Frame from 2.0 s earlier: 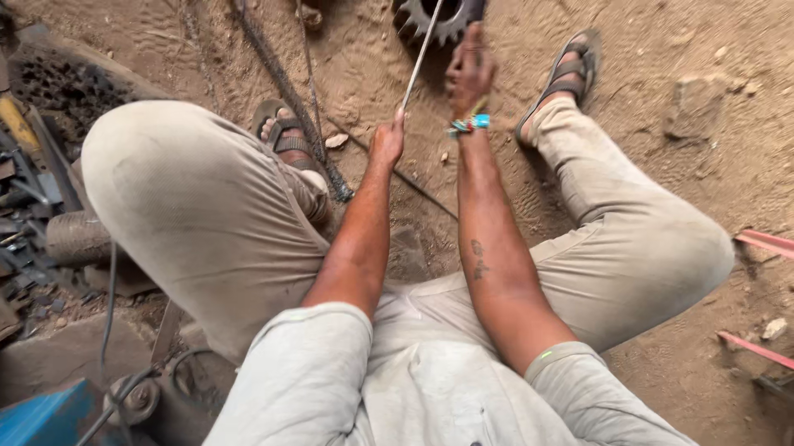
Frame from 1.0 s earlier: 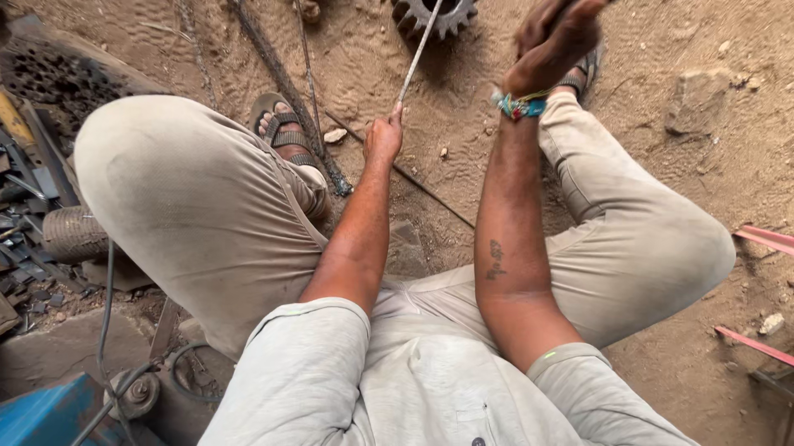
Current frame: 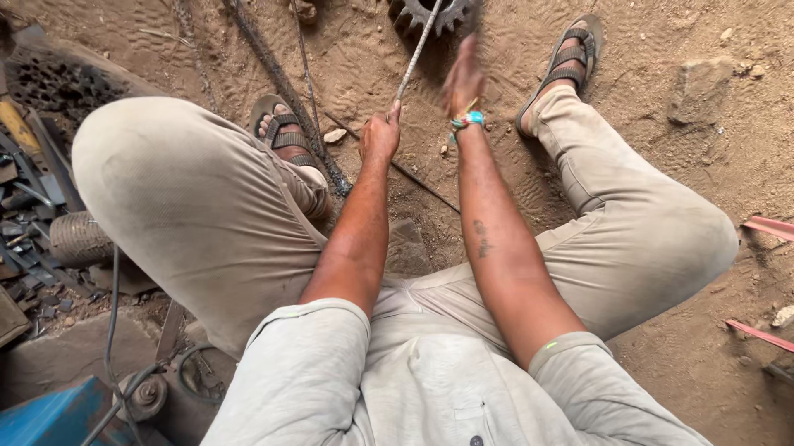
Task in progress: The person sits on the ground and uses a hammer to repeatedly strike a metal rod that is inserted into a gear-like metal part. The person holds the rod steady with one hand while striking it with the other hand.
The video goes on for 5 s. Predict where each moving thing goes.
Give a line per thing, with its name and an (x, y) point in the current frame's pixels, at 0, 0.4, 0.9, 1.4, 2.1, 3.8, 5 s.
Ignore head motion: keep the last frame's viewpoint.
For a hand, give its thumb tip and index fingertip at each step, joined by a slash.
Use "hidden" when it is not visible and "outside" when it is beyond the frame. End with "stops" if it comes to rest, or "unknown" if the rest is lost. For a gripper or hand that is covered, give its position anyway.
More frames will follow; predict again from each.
hammer with dark metal handle: (474, 17) (554, 2) (494, 14) (489, 13) (482, 12) hidden (470, 33)
left hand: (403, 90)/(392, 117) (399, 88)/(380, 112) (403, 83)/(395, 126) (395, 91)/(396, 119) (399, 91)/(392, 103) (404, 88)/(406, 116) (401, 94)/(405, 99)
right hand: outside/(473, 33) outside/(524, 12) (490, 11)/(462, 60) outside outside/(461, 41) outside (466, 24)/(448, 69)

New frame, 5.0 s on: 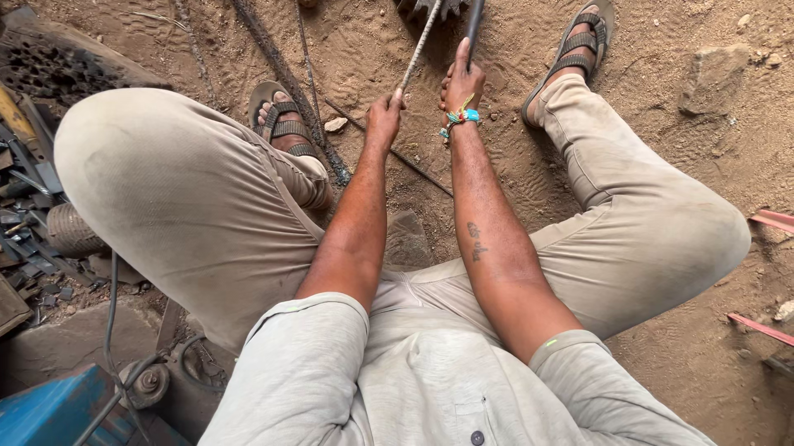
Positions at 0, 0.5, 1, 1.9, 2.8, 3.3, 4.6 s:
ribbed metal rod: (429, 22) (423, 27) (424, 18) (423, 21) (424, 21) (424, 20) (377, 21)
hammer with dark metal handle: (475, 17) (534, 4) (481, 9) (470, 26) (468, 26) (462, 29) (487, 22)
left hand: (403, 81)/(407, 87) (397, 72)/(402, 94) (396, 73)/(395, 88) (406, 81)/(398, 76) (401, 75)/(403, 85) (402, 74)/(398, 81) (381, 74)/(385, 84)
right hand: (471, 7)/(452, 55) outside outside/(458, 34) (459, 27)/(445, 72) (457, 28)/(440, 74) (445, 36)/(431, 68) (476, 24)/(457, 68)

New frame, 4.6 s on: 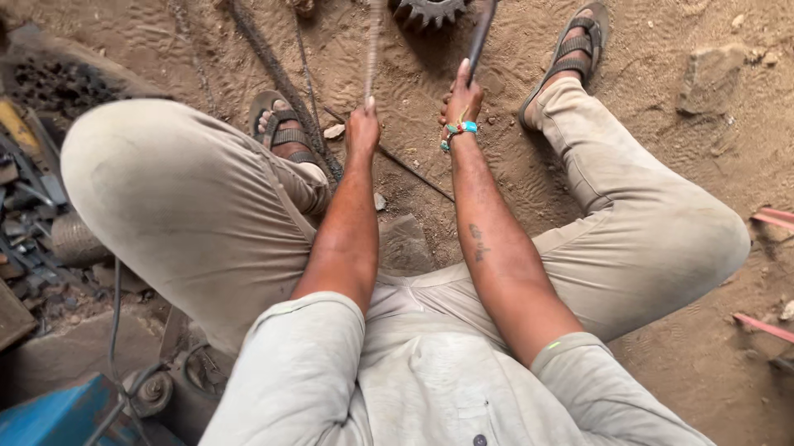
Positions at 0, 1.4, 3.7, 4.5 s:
ribbed metal rod: (373, 31) outside (409, 64) (436, 19)
hammer with dark metal handle: (481, 30) (461, 77) (409, 86) (415, 75)
left hand: (379, 82)/(383, 92) (425, 44)/(412, 65) (426, 74)/(419, 76) (447, 62)/(447, 76)
right hand: (471, 31)/(453, 74) (455, 73)/(433, 109) (523, 248)/(520, 249) (582, 35)/(575, 26)

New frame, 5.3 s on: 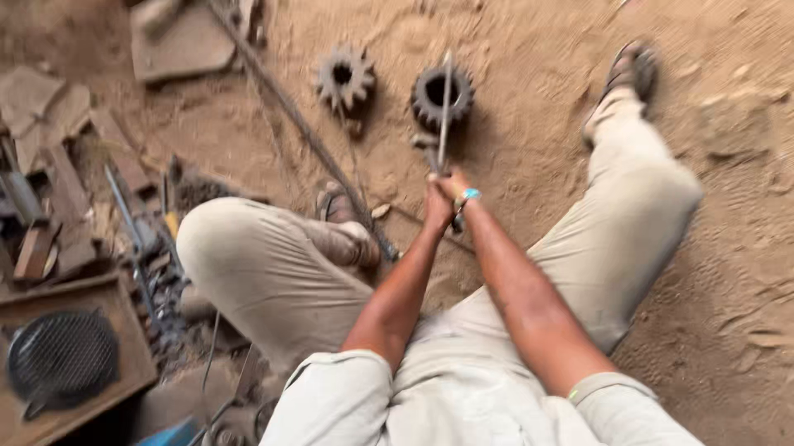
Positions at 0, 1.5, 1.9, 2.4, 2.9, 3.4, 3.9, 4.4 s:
ribbed metal rod: (445, 118) (440, 131) (436, 134) (437, 137) (436, 143) (438, 142) (439, 133) (436, 129)
hammer with dark metal handle: (435, 165) (436, 138) (479, 152) (470, 156) (464, 156) (474, 107) (501, 112) (507, 80)
left hand: (459, 168)/(439, 156) (442, 165)/(440, 155) (438, 166)/(431, 165) (434, 180)/(433, 177) (432, 181)/(441, 186) (431, 185)/(441, 194) (430, 174)/(442, 195) (425, 178)/(434, 185)
right hand: (412, 163)/(430, 165) (429, 143)/(432, 141) (460, 145)/(461, 151) (453, 151)/(456, 156) (452, 163)/(452, 177) (460, 117)/(461, 120) (488, 118)/(485, 148) (490, 94)/(481, 105)

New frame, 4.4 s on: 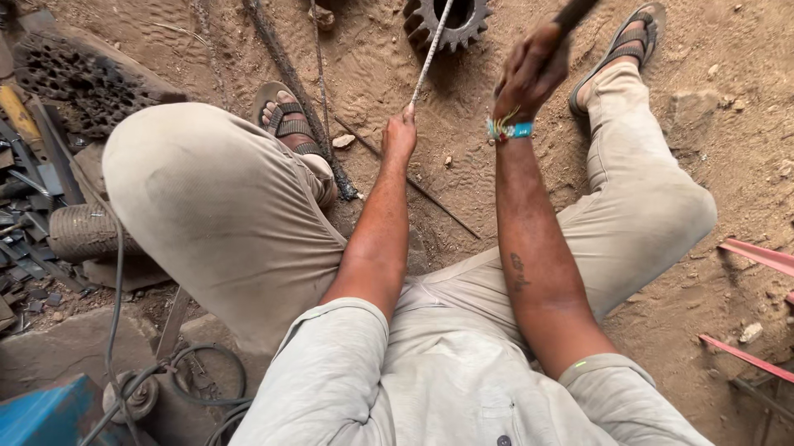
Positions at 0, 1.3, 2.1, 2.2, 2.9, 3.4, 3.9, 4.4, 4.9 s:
ribbed metal rod: (435, 41) (469, 47) (476, 42) (475, 42) (475, 43) (471, 39) (469, 46) (467, 43) (464, 50)
hammer with dark metal handle: (572, 15) (636, 55) (647, 56) (649, 56) hidden hidden hidden hidden hidden
left hand: (410, 102)/(414, 111) (470, 70)/(478, 82) (480, 53)/(481, 72) (482, 54)/(481, 74) (479, 47)/(480, 71) (471, 46)/(477, 71) (469, 50)/(473, 74) (463, 46)/(472, 72) (459, 52)/(472, 77)
right hand: (550, 29)/(523, 35) outside/(652, 26) (656, 15)/(650, 43) (656, 16)/(650, 44) (643, 15)/(637, 47) (643, 16)/(630, 44) (640, 19)/(627, 46) (643, 13)/(623, 39) (639, 20)/(618, 43)

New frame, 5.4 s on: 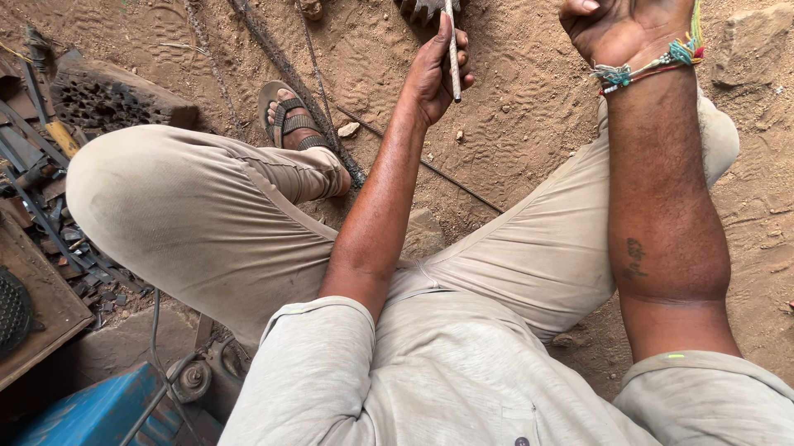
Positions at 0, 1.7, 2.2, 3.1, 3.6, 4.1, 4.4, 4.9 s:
ribbed metal rod: (449, 15) (431, 45) (423, 38) (427, 23) (431, 13) outside outside outside
hammer with dark metal handle: hidden hidden hidden (523, 19) outside outside outside outside
left hand: (442, 17)/(466, 44) (430, 64)/(450, 76) (426, 88)/(431, 89) (420, 68)/(427, 71) (419, 67)/(420, 70) (419, 55)/(422, 66) (413, 57)/(414, 65) (421, 66)/(425, 77)

